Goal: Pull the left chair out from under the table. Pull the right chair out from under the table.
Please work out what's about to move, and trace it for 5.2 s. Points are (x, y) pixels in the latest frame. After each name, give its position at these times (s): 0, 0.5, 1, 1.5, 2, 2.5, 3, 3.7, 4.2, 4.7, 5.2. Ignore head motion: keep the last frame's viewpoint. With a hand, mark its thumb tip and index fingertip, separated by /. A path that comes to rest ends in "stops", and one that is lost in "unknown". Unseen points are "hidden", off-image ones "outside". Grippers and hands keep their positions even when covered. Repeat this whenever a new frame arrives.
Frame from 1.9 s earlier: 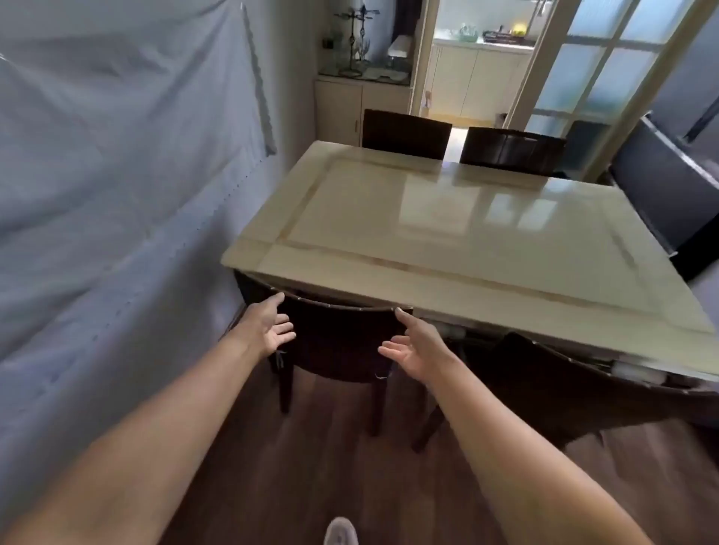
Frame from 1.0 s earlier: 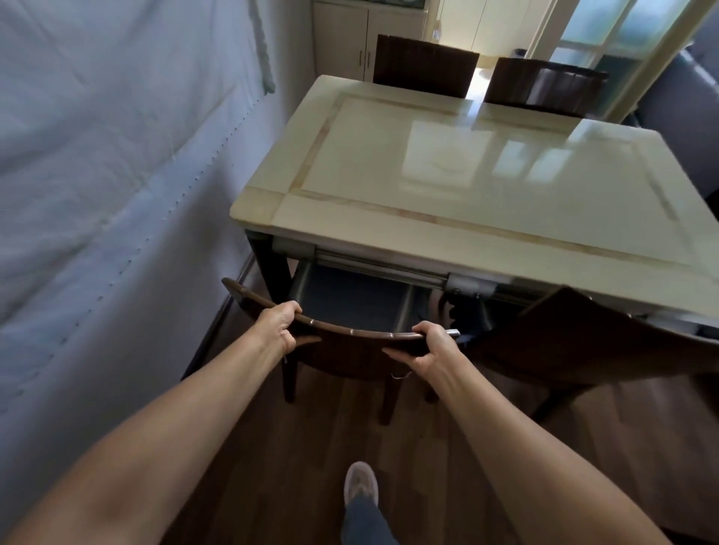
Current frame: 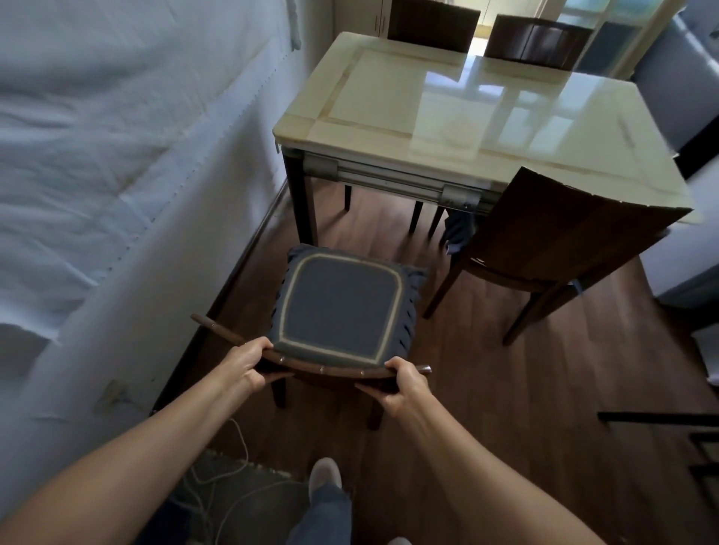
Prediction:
wooden dining chair with blue cushion: (334, 346) (339, 361) (388, 360) stops
wooden dining chair with blue cushion: (545, 247) (545, 247) (545, 247) (545, 247) (545, 247) (543, 247) (540, 258) (545, 337) (544, 389) (543, 397) (445, 357)
left hand: (273, 349)/(271, 349) (267, 364)/(268, 369) (355, 287)/(315, 264) (559, 262)/(570, 264) (592, 187)/(560, 197) (583, 175)/(581, 183) (569, 207)/(572, 206) (585, 333)/(587, 330) (591, 404)/(593, 399) (593, 418)/(600, 422) (709, 318)/(647, 285)
right hand: (381, 366)/(387, 362) (387, 384)/(394, 378) (522, 339)/(513, 347) outside/(681, 327) (709, 223)/(693, 246) (658, 198)/(645, 208) (650, 223)/(647, 223) (691, 360)/(695, 360) (710, 437)/(703, 432) (717, 452)/(703, 449) outside

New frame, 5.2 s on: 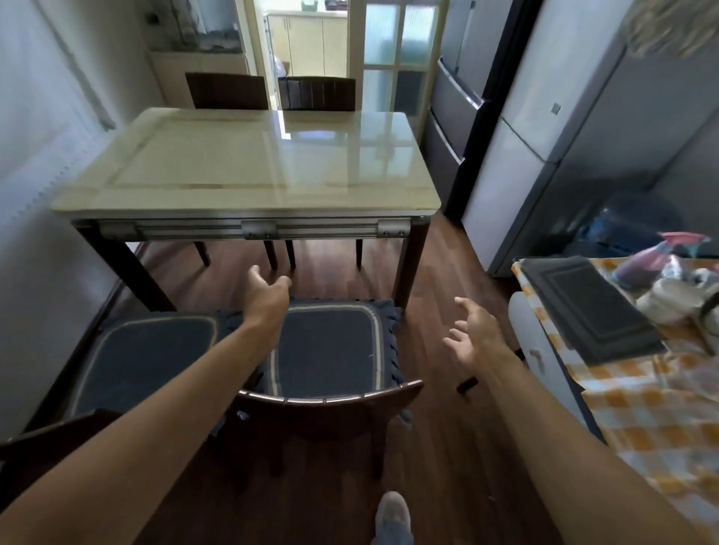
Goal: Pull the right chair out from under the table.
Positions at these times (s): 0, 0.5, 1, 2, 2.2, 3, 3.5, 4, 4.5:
left hand: (283, 278)/(256, 264) (467, 217)/(451, 214) (506, 170)/(510, 174) (446, 66)/(450, 70) (443, 62)/(447, 65) (444, 53)/(447, 55) (407, 35)/(407, 42) (378, 26)/(377, 33) (337, 22)/(335, 29)
right hand: (451, 301)/(457, 309) (552, 228)/(543, 240) (594, 187)/(579, 200) (487, 62)/(477, 77) (480, 59)/(470, 73) (473, 50)/(464, 62) (434, 28)/(427, 40) (403, 21)/(397, 32) (354, 18)/(349, 29)

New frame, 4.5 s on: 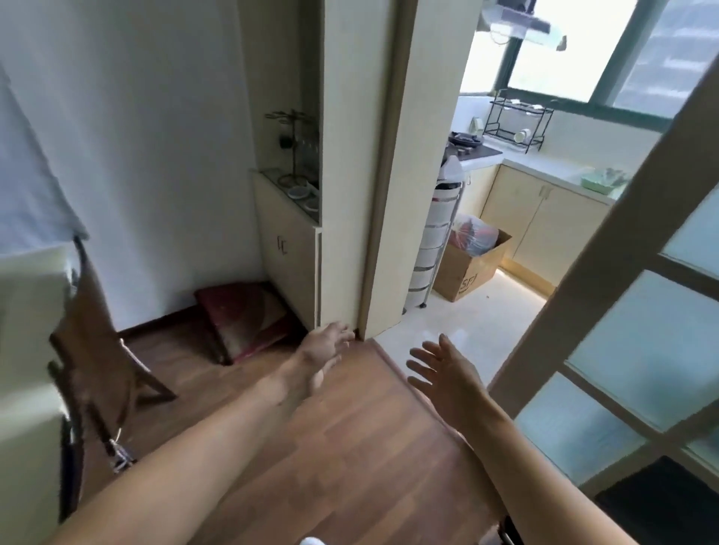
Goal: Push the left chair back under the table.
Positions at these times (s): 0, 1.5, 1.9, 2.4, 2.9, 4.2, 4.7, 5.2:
wooden dining chair with blue cushion: (84, 427) (84, 427) (104, 466) (114, 454) (204, 424) (365, 339) (373, 335) (399, 325)
left hand: (342, 323)/(351, 327) outside outside (86, 528)/(80, 525) (226, 479)/(225, 470) (419, 376)/(418, 375) (434, 367)/(430, 366) (451, 355)/(452, 352)
right hand: (438, 336)/(417, 345) (37, 371)/(63, 380) (42, 398)/(59, 407) (75, 401)/(75, 393) (181, 374)/(184, 368) (354, 302)/(356, 304) (367, 303)/(363, 313) (385, 296)/(385, 294)

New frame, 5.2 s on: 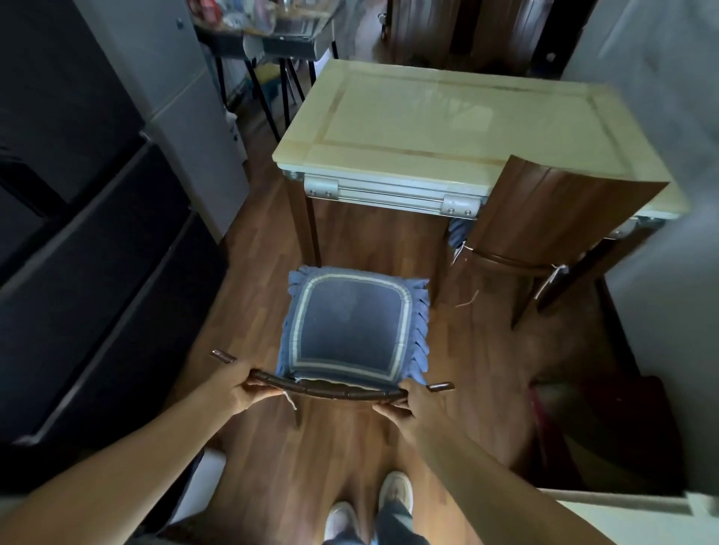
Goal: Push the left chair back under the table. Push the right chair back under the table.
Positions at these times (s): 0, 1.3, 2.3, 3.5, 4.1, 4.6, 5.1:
wooden dining chair with blue cushion: (346, 365) (319, 354) stops
wooden dining chair with blue cushion: (539, 225) (539, 225) (543, 223) (537, 262) (532, 326) (529, 374) (531, 390)
left hand: (263, 372)/(262, 370) (423, 235)/(402, 229) (553, 162)/(547, 168) (550, 227)/(538, 228) (548, 328)/(539, 324) (551, 382)/(546, 379) (560, 407)/(546, 401)
right hand: (396, 387)/(396, 384) (556, 258)/(552, 273) (612, 179)/(609, 191) (617, 245)/(620, 244) (638, 353)/(646, 350) (665, 417)/(672, 412) (676, 442)/(676, 432)

